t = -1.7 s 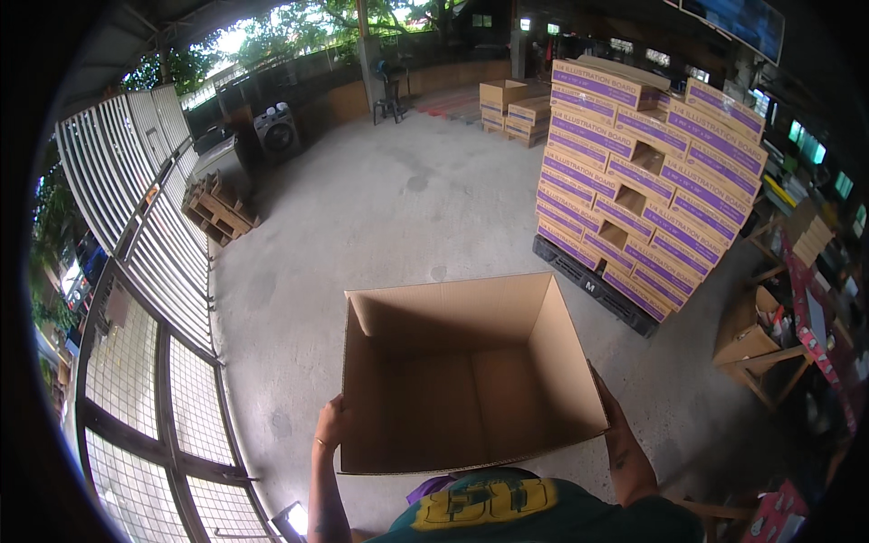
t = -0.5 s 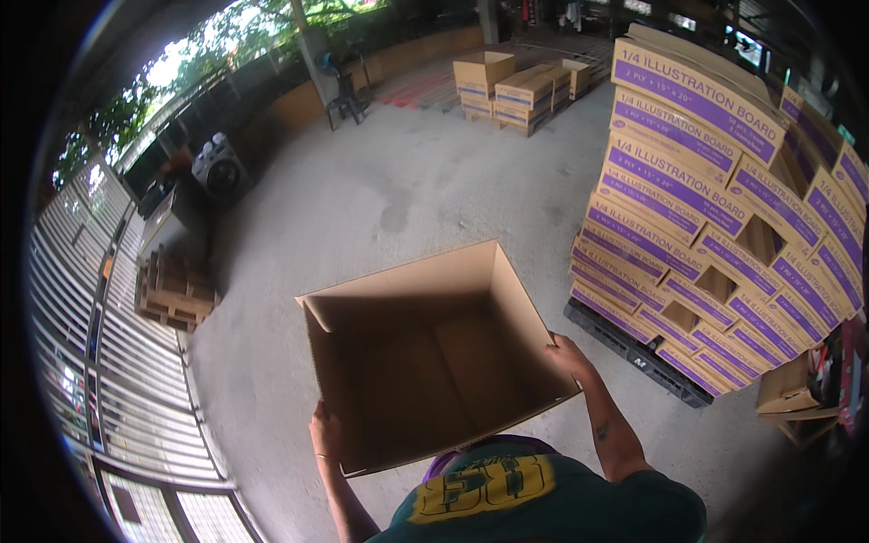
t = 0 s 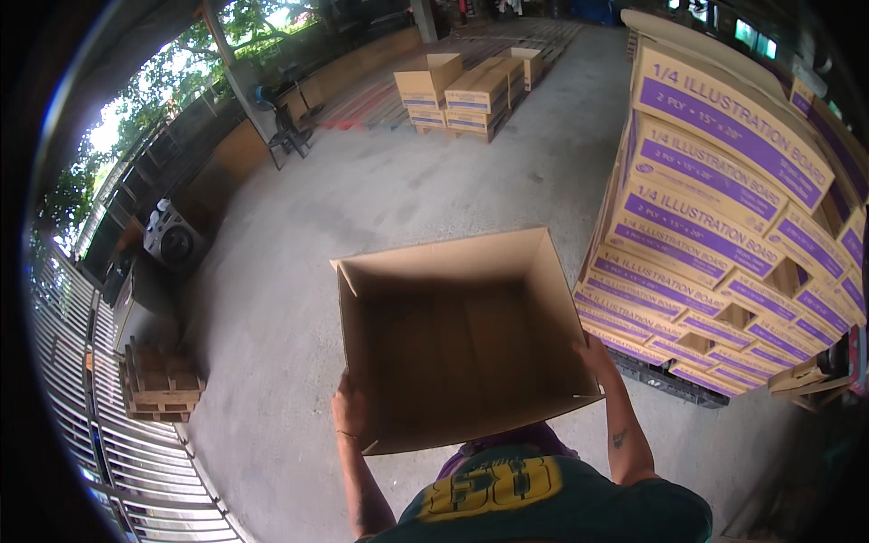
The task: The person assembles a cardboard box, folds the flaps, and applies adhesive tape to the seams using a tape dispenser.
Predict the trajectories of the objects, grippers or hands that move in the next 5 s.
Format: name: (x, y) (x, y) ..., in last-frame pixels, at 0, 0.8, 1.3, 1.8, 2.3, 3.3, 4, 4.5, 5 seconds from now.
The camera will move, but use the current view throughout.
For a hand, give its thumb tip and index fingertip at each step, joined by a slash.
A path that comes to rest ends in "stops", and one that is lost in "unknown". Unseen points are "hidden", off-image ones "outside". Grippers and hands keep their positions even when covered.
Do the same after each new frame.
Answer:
open brown cardboard box: (462, 339) (451, 245) (514, 192) (530, 160) (540, 135) (526, 96) (462, 113) stops
left hand: (357, 379)/(353, 366) (378, 204)/(376, 201) (440, 121)/(440, 115) (471, 88)/(470, 85) (489, 70)/(490, 67) (497, 43)/(495, 42) (473, 56)/(467, 57) (484, 56)/(480, 56) (487, 53)/(485, 57)
right hand: (575, 343)/(576, 325) (526, 178)/(526, 179) (561, 133)/(562, 135) (569, 102)/(570, 104) (570, 86)/(571, 88) (558, 45)/(558, 46) (503, 39)/(500, 41) (498, 41)/(494, 43) (494, 41)/(489, 44)

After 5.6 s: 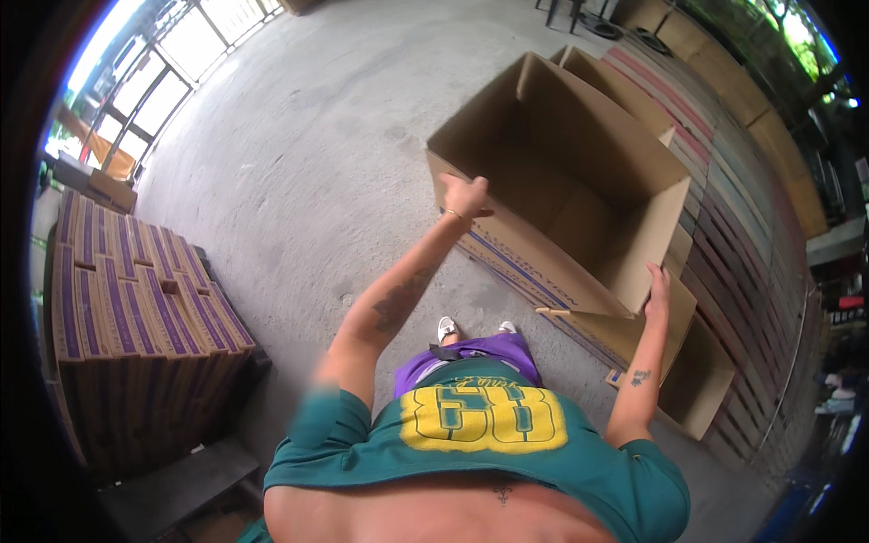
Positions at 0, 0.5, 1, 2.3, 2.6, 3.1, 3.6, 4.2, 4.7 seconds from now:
left hand: (483, 181)/(453, 176) (426, 245)/(424, 248) (303, 285)/(306, 287) (213, 193)/(217, 196) (214, 204)/(218, 206) (165, 174)/(167, 177) (157, 202)/(160, 203) (130, 221)/(133, 222) (120, 221)/(122, 223)
right hand: (650, 261)/(648, 257) (616, 158)/(626, 147) (371, 85)/(367, 79) (245, 96)/(246, 99) (216, 118)/(218, 122) (205, 115)/(208, 118) (165, 136)/(168, 138) (143, 161)/(146, 163) (126, 182)/(129, 183)

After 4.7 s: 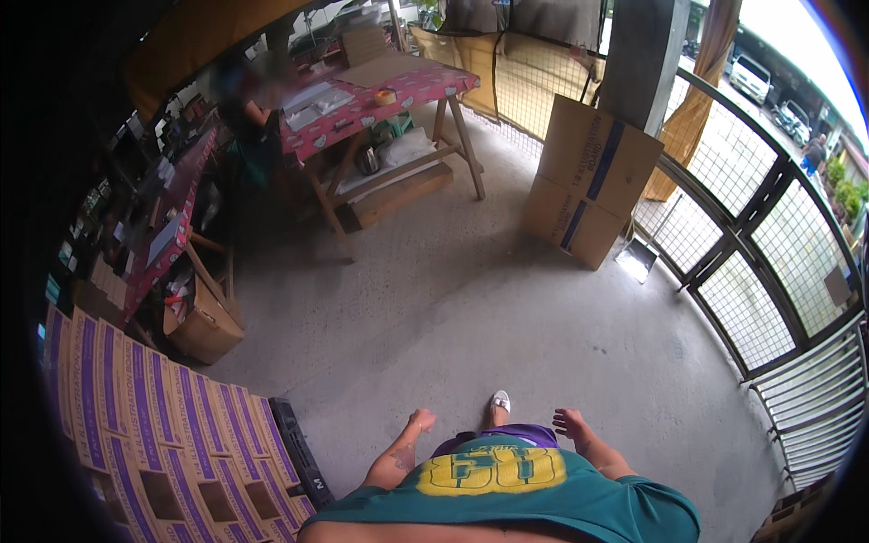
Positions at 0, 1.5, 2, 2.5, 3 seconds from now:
left hand: (440, 414)/(438, 415) (472, 177)/(473, 181) (477, 91)/(476, 92) (472, 79)/(468, 79) (443, 67)/(438, 67)
right hand: (559, 410)/(557, 410) (526, 143)/(524, 148) (522, 116)/(520, 121) (502, 99)/(500, 102) (473, 80)/(470, 83)

